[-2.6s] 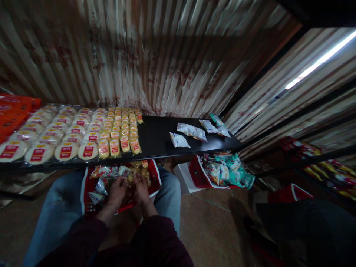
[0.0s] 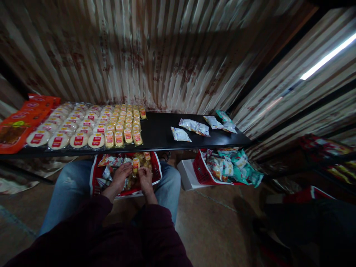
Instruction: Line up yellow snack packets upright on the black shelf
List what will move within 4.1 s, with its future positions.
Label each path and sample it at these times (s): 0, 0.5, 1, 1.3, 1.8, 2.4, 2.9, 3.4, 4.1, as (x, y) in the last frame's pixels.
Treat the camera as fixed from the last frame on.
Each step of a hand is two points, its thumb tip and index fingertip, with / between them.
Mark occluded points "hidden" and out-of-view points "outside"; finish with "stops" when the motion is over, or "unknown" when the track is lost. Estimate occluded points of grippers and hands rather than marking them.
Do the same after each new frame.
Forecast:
yellow snack packet with red label: (136, 165) (136, 166) (132, 172) (133, 169) (132, 168) (132, 169) (136, 165) (146, 164) (154, 142)
left hand: (132, 168)/(131, 165) (132, 173)/(133, 167) stops
right hand: (139, 169)/(140, 169) (138, 171)/(138, 169) (134, 175)/(135, 174) (134, 175)/(136, 173) (136, 174)/(134, 171) (135, 172)/(135, 170) (137, 171)/(137, 169) unknown

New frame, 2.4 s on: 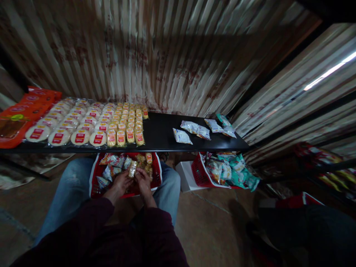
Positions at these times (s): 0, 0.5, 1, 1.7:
yellow snack packet with red label: (133, 169) (137, 166) (148, 165) (157, 143)

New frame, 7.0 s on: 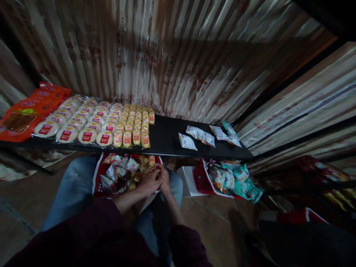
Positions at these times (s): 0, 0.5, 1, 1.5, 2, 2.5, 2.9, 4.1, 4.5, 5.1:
yellow snack packet with red label: (152, 160) (152, 160) (150, 161) (148, 161) (140, 172) (141, 178) (141, 178) (137, 174) (136, 175) (142, 171)
left hand: (160, 176)/(163, 174) (139, 171)/(141, 167) (146, 161)/(148, 160) (147, 161)/(146, 160) (135, 170)/(138, 170) (136, 176)/(136, 176) (140, 179)/(140, 176) (132, 175)/(137, 175) (134, 176)/(136, 174) unknown
right hand: (155, 173)/(152, 167) (145, 173)/(143, 170) (152, 166)/(155, 159) (150, 168)/(151, 160) (149, 176)/(148, 168) (146, 176)/(148, 169) (147, 175)/(149, 170) (142, 176)/(142, 171) stops

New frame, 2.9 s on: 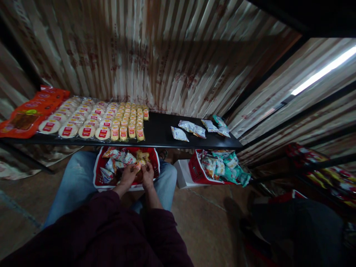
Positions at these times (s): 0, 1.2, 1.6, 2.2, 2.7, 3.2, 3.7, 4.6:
yellow snack packet with red label: (137, 168) (133, 163) (133, 164) (138, 161) (144, 160) (150, 154) (155, 144) (155, 120)
left hand: (137, 169)/(137, 166) (130, 166)/(134, 165) (131, 167)/(133, 165) unknown
right hand: (143, 165)/(145, 161) (139, 166)/(138, 162) (138, 165)/(137, 162) (139, 165)/(139, 162) (146, 164)/(145, 162) (150, 160)/(149, 158) (155, 149)/(155, 146) (155, 127)/(154, 125)

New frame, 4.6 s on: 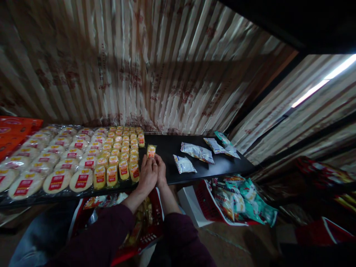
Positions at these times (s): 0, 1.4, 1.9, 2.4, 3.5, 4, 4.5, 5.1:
yellow snack packet with red label: (151, 152) (142, 143) (143, 143) (143, 143) stops
yellow snack packet with red label: hidden hidden hidden hidden hidden (127, 222) (120, 228) (124, 225)
right hand: (152, 159)/(151, 155) (147, 149)/(145, 143) stops

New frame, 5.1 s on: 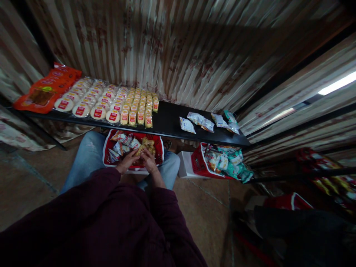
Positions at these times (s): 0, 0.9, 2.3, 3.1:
yellow snack packet with red label: (140, 151) (143, 151) (156, 147) (168, 123)
left hand: (140, 157)/(140, 149) (139, 157)/(140, 152) (150, 151)/(154, 147) (162, 130)/(166, 126)
right hand: (141, 154)/(143, 149) (142, 154)/(143, 146) (158, 148)/(158, 145) (169, 126)/(169, 125)

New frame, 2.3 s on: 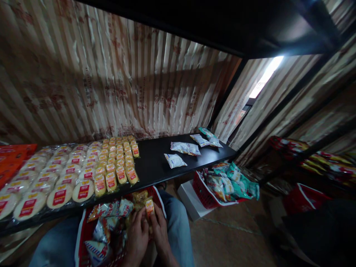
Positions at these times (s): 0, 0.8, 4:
yellow snack packet with red label: (150, 208) (153, 171) (137, 152)
left hand: (143, 219)/(147, 208) (149, 185)/(152, 177) (144, 158)/(139, 152)
right hand: (152, 210)/(151, 203) (155, 176)/(155, 172) (141, 146)/(140, 145)

